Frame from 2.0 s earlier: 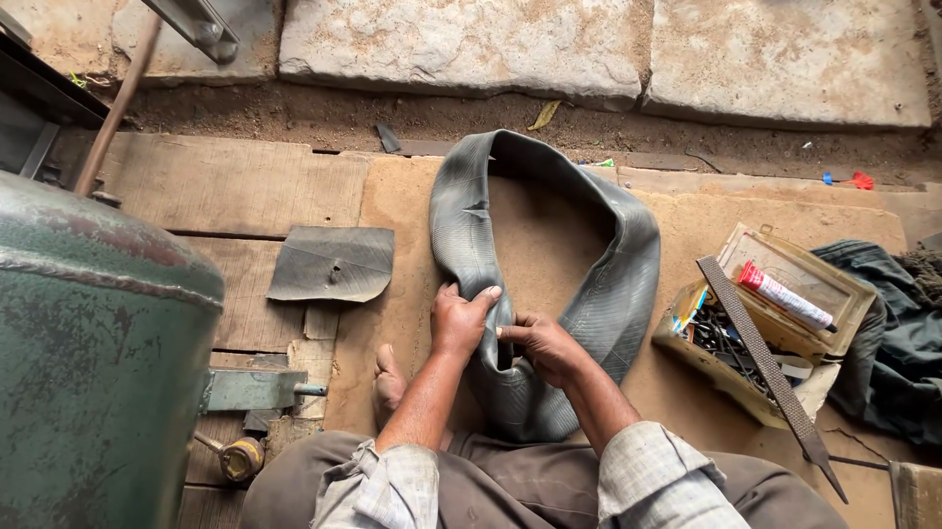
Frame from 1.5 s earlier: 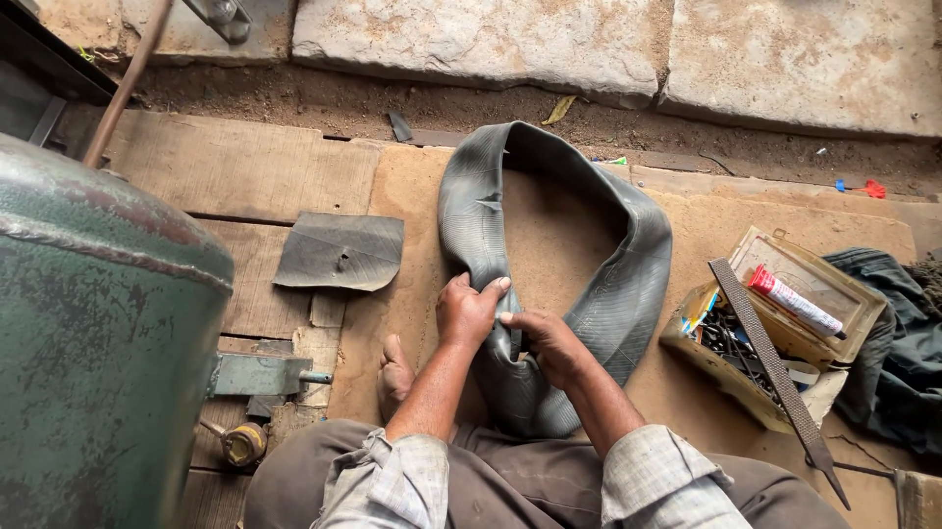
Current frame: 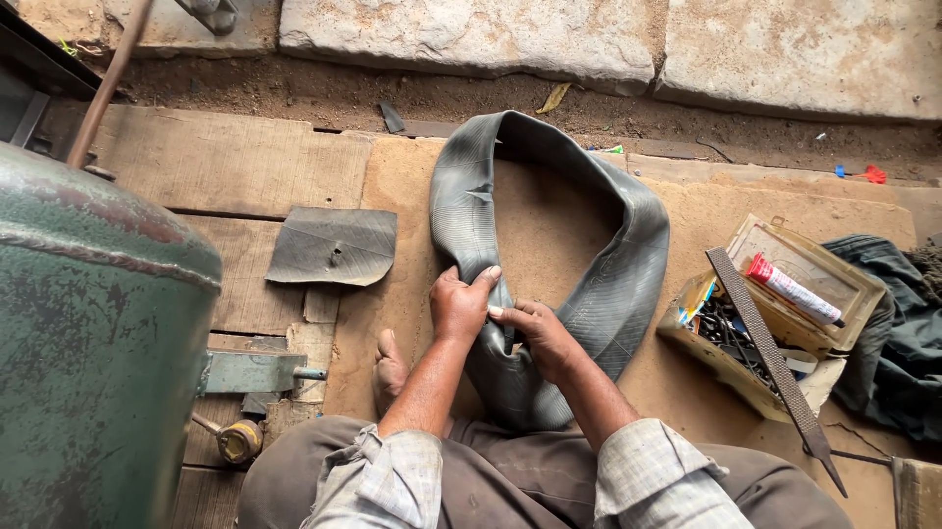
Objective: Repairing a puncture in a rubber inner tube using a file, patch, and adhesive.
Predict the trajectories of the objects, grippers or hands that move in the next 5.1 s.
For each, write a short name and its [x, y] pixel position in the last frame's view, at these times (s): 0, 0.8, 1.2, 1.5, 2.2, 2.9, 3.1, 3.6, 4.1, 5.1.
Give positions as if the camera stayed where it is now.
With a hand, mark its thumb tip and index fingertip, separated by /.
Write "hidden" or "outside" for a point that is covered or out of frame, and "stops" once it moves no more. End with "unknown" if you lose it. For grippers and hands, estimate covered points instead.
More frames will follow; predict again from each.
grey rubber inner tube: [474, 248] [483, 254] [481, 251] [480, 250] [483, 253] [477, 264] [478, 267] [472, 261] [469, 291] [465, 285]
left hand: [497, 268]/[479, 275] [509, 333]/[466, 308] [518, 330]/[483, 301] [518, 331]/[485, 300] [516, 330]/[481, 299] [499, 284]/[491, 307] [495, 283]/[490, 305] [484, 268]/[485, 283] [474, 300]/[452, 312] [442, 284]/[441, 276]
right hand: [493, 310]/[490, 319] [507, 299]/[502, 307] [511, 292]/[507, 309] [513, 286]/[506, 308] [514, 285]/[502, 304] [534, 291]/[537, 302] [510, 351]/[525, 314] [513, 409]/[541, 355] [517, 444]/[554, 414] [523, 358]/[530, 376]

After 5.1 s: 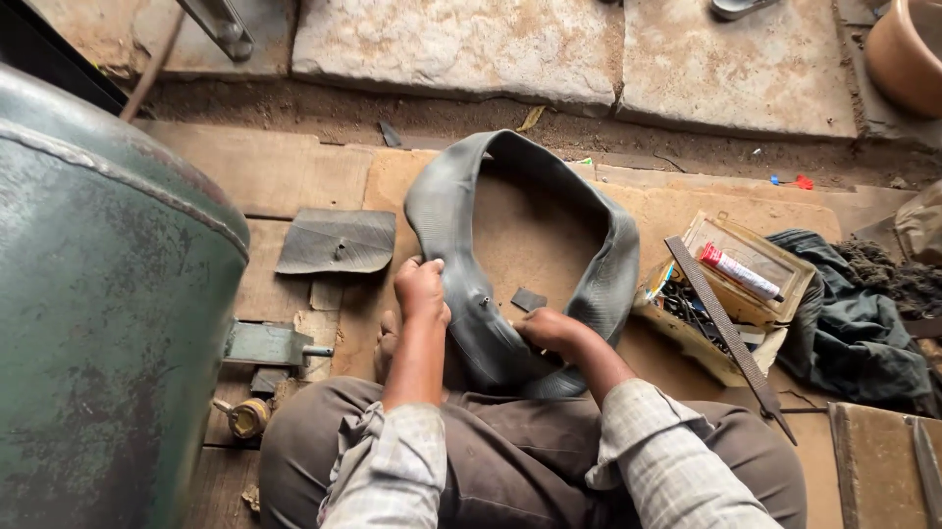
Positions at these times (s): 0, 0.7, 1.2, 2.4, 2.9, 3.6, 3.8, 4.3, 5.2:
grey rubber inner tube: [459, 264] [446, 264] [453, 263] [450, 282] [468, 289] [469, 296] [470, 295] [478, 297] [471, 313]
left hand: [439, 263]/[438, 257] [421, 269]/[420, 263] [471, 276]/[474, 283] [471, 298]/[472, 303] [502, 313]/[476, 326] [480, 319]/[472, 332] [482, 320]/[478, 330] [485, 319]/[488, 324] [488, 343]/[489, 344]
right hand: [513, 329]/[519, 346] [520, 294]/[507, 303] [529, 296]/[524, 309] [473, 421]/[530, 405] [477, 421]/[531, 422] [530, 366]/[534, 357] [532, 356]/[532, 347] [538, 337]/[529, 352] [530, 344]/[522, 349]

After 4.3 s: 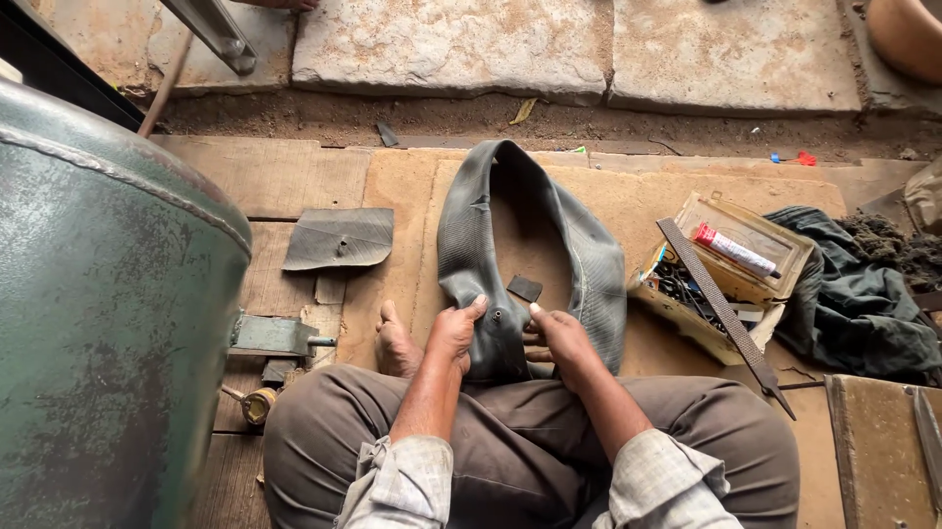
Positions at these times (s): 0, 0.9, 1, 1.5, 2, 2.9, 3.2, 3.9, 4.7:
grey rubber inner tube: [475, 275] [467, 287] [466, 287] [469, 287] [463, 287] [472, 284] [462, 284] stops
left hand: [482, 295]/[486, 301] [483, 314]/[486, 316] [481, 314]/[485, 324] [483, 312]/[495, 319] [486, 307]/[491, 313] [498, 301]/[503, 309] [498, 305]/[502, 313] [497, 306]/[498, 317] [494, 307]/[495, 317]
right hand: [532, 309]/[526, 325] [523, 313]/[517, 319] [522, 312]/[517, 320] [521, 311]/[515, 318] [525, 309]/[539, 320] [514, 334]/[529, 342] [501, 328]/[521, 345] [494, 352]/[518, 352] [499, 339]/[515, 345]

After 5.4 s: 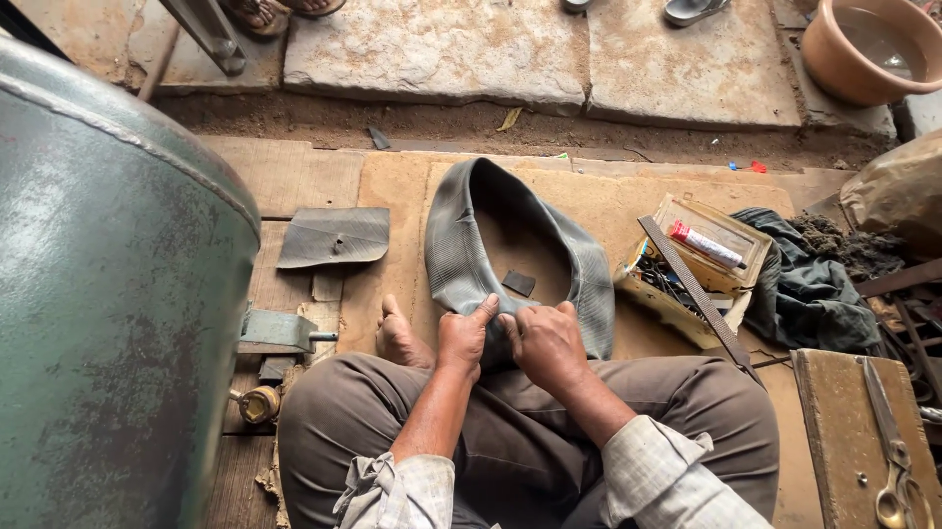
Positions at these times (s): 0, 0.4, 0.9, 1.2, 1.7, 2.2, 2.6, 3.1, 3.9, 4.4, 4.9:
grey rubber inner tube: [465, 279] [465, 275] [468, 272] [464, 274] [469, 267] [478, 259] [470, 270] [475, 272] [481, 259] stops
long metal file: [698, 294] [698, 294] [698, 294] [698, 294] [698, 294] [698, 294] [694, 280] [688, 287] [812, 347] [879, 430] [915, 431]
left hand: [494, 295]/[495, 301] [495, 294]/[494, 307] [493, 294]/[492, 305] [487, 291]/[489, 302] [488, 288]/[492, 296] [492, 282]/[495, 286] [484, 291]/[486, 308] [483, 293]/[487, 299] [494, 283]/[492, 284] [485, 283]/[480, 292] [487, 284]/[482, 286]
right hand: [501, 317]/[522, 330] [505, 320]/[524, 329] [508, 321]/[528, 321] [606, 242]/[612, 251] [603, 245]/[607, 247] [610, 234]/[612, 237] [673, 223]/[678, 225] [679, 274]/[698, 266] [804, 343]/[830, 336] [877, 435]/[896, 423] [848, 455]/[853, 456]

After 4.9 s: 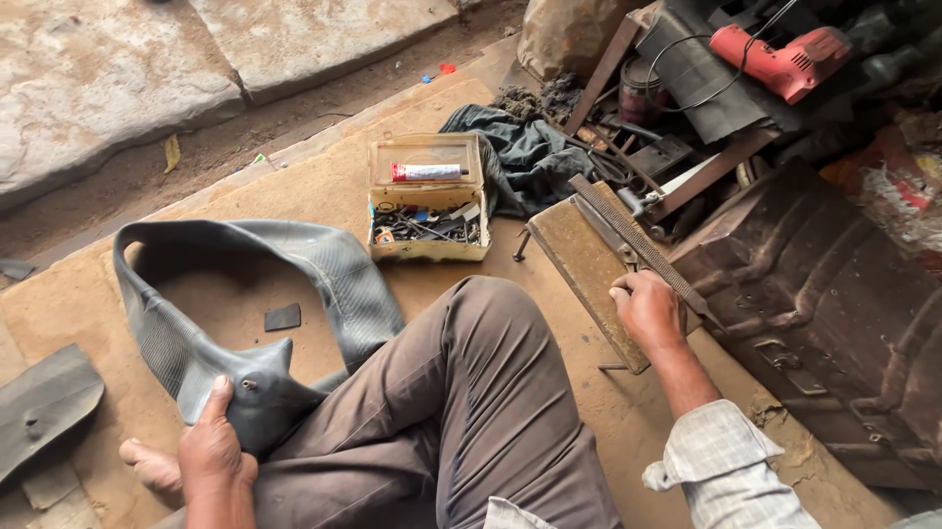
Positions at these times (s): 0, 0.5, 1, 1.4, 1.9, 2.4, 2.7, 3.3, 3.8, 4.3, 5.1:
grey rubber inner tube: [188, 357] [190, 359] [192, 355] [205, 361] [201, 372] [203, 375] [205, 375] [199, 378] [207, 381] [167, 358] [167, 358]
left hand: [220, 379]/[228, 377] [224, 379]/[231, 376] [224, 375]/[230, 371] [224, 376]/[246, 375] [217, 384]/[240, 383] [234, 391]/[249, 400] [232, 389]/[250, 404] [229, 391]/[246, 390] [188, 413]/[212, 426] [116, 338]/[95, 351] [125, 332]/[105, 346]
right hand: [612, 290]/[617, 287] [603, 292]/[614, 296] [560, 348]/[563, 337] [554, 293]/[547, 297] [455, 193]/[446, 195] [285, 324]/[270, 327] [276, 324]/[267, 328] [370, 225]/[365, 219] [341, 236]/[344, 234] [356, 199]/[363, 200] [448, 152]/[455, 154]

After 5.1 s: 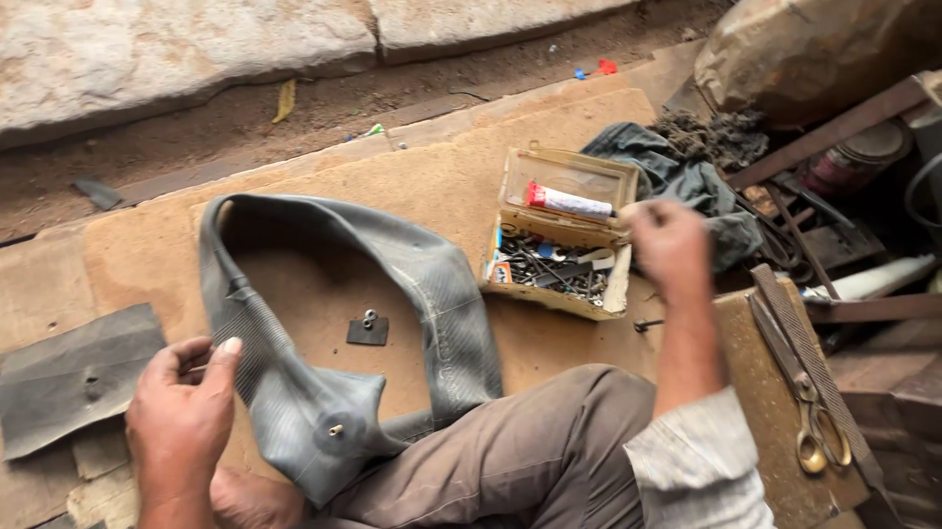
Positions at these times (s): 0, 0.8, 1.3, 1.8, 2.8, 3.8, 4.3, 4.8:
black rubber strip with white backing: hidden hidden hidden hidden [356, 362] [358, 356] [309, 399] outside
left hand: [231, 345]/[202, 349] [243, 361]/[220, 363] [278, 367]/[249, 349] [376, 393]/[373, 367] [354, 371]/[347, 333] [374, 374]/[380, 355] [305, 374]/[303, 360] [291, 528]/[287, 522]
right hand: [627, 213]/[630, 215] [600, 272]/[607, 261] [450, 281]/[449, 273] [371, 381]/[389, 371] [402, 334]/[398, 323] [380, 366]/[384, 353] [440, 294]/[442, 287] [542, 348]/[546, 335]

